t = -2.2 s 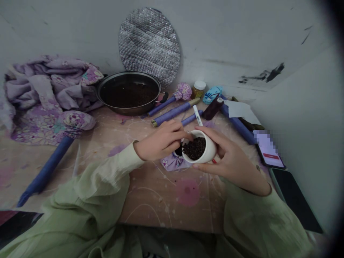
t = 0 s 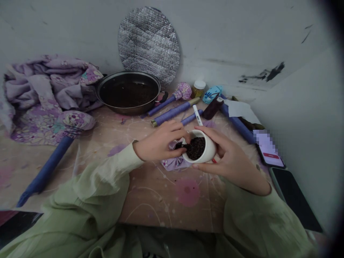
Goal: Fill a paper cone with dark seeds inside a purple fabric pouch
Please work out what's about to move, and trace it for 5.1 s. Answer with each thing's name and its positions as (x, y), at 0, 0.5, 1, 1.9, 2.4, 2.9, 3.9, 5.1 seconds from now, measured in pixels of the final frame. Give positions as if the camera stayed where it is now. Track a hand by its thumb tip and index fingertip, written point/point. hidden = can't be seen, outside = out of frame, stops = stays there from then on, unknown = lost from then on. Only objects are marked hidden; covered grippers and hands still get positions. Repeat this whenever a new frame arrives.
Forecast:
small white cup of dark seeds: (199, 147) (199, 147) (201, 150) (200, 156) (201, 154) (205, 152) (215, 149) (213, 147)
left hand: (187, 150)/(188, 145) (192, 144)/(189, 143) (202, 217)/(198, 215) (198, 236)/(191, 235) (129, 191)/(129, 189) (128, 189)/(127, 189) (174, 159)/(174, 158) (135, 216)/(137, 186)
right hand: (192, 166)/(193, 129) (193, 164)/(194, 128) (194, 169)/(193, 132) (194, 177)/(193, 135) (194, 174)/(194, 133) (197, 173)/(198, 131) (205, 169)/(209, 128) (203, 168)/(207, 126)

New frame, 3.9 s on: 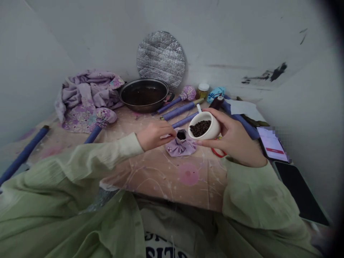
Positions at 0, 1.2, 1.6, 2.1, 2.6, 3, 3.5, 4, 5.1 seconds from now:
left hand: (175, 138)/(175, 139) (144, 189)/(146, 166) (159, 173)/(163, 169) (179, 165)/(175, 166) (178, 167)/(177, 164) (164, 150)/(160, 146) (188, 142)/(189, 130) (194, 138)/(190, 132) (194, 139)/(192, 129)
right hand: (197, 142)/(200, 112) (195, 141)/(198, 110) (196, 142)/(198, 111) (196, 141)/(198, 110) (198, 141)/(200, 109) (194, 142)/(196, 112) (192, 143)/(193, 115) (192, 137)/(197, 113) (191, 137)/(193, 114)

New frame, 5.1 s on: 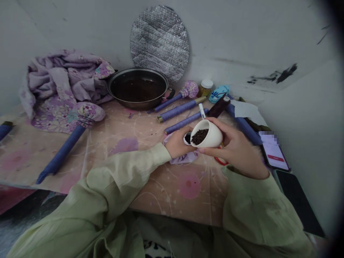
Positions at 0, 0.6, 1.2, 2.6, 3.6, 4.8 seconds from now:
small white cup of dark seeds: (206, 135) (205, 135) (206, 135) (208, 136) (215, 134) (217, 137)
left hand: (198, 148)/(197, 135) (198, 147)/(197, 136) (198, 148)/(198, 137) (197, 144)/(197, 135) (198, 126)/(196, 128) unknown
right hand: (199, 149)/(201, 120) (197, 149)/(200, 121) (196, 150)/(200, 120) (203, 151)/(211, 123) (212, 154)/(218, 120) (213, 158)/(220, 121)

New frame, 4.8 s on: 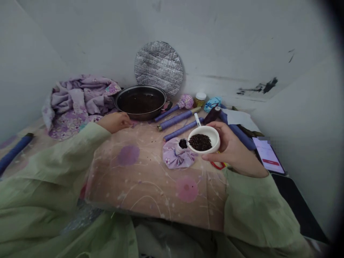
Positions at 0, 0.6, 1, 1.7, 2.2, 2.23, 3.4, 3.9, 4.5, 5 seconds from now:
small white cup of dark seeds: (204, 140) (198, 145) (198, 146) (199, 145) (199, 146) (200, 146) (200, 143) (199, 140) (223, 137) (227, 136)
right hand: (201, 158)/(206, 128) (195, 162)/(198, 131) (195, 162)/(198, 130) (196, 161)/(199, 130) (197, 162)/(199, 130) (197, 162)/(199, 130) (197, 159)/(200, 131) (196, 158)/(200, 127) (214, 141)/(227, 132) (218, 140)/(229, 134)

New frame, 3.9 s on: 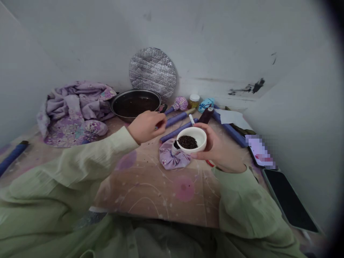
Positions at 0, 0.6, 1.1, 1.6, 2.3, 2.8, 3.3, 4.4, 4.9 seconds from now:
small white cup of dark seeds: (191, 140) (216, 136) (221, 135) stops
white paper cone: (176, 145) (176, 145) (176, 147) (173, 144) (174, 141) (174, 141) (175, 139) (167, 135) (167, 139)
left hand: (164, 126)/(162, 128) (129, 142)/(128, 137) (180, 157)/(182, 138) (182, 152)/(181, 144) (178, 158)/(177, 144) (178, 158)/(177, 144) (178, 155)/(177, 142) (177, 152)/(175, 141) (177, 150)/(177, 143)
right hand: (189, 157)/(192, 128) (208, 141)/(220, 132) (213, 139)/(223, 133) (182, 151)/(183, 140) (172, 149)/(175, 145) (173, 148)/(176, 144) (175, 146)/(177, 143) (168, 145)/(174, 138) (171, 146)/(174, 137)

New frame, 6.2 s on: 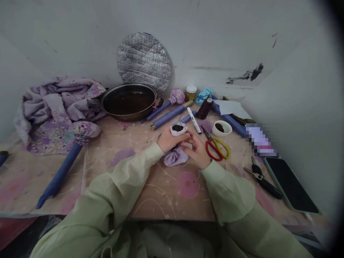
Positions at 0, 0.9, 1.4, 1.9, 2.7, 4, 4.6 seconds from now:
right hand: (180, 146)/(183, 131) (176, 143)/(179, 142) stops

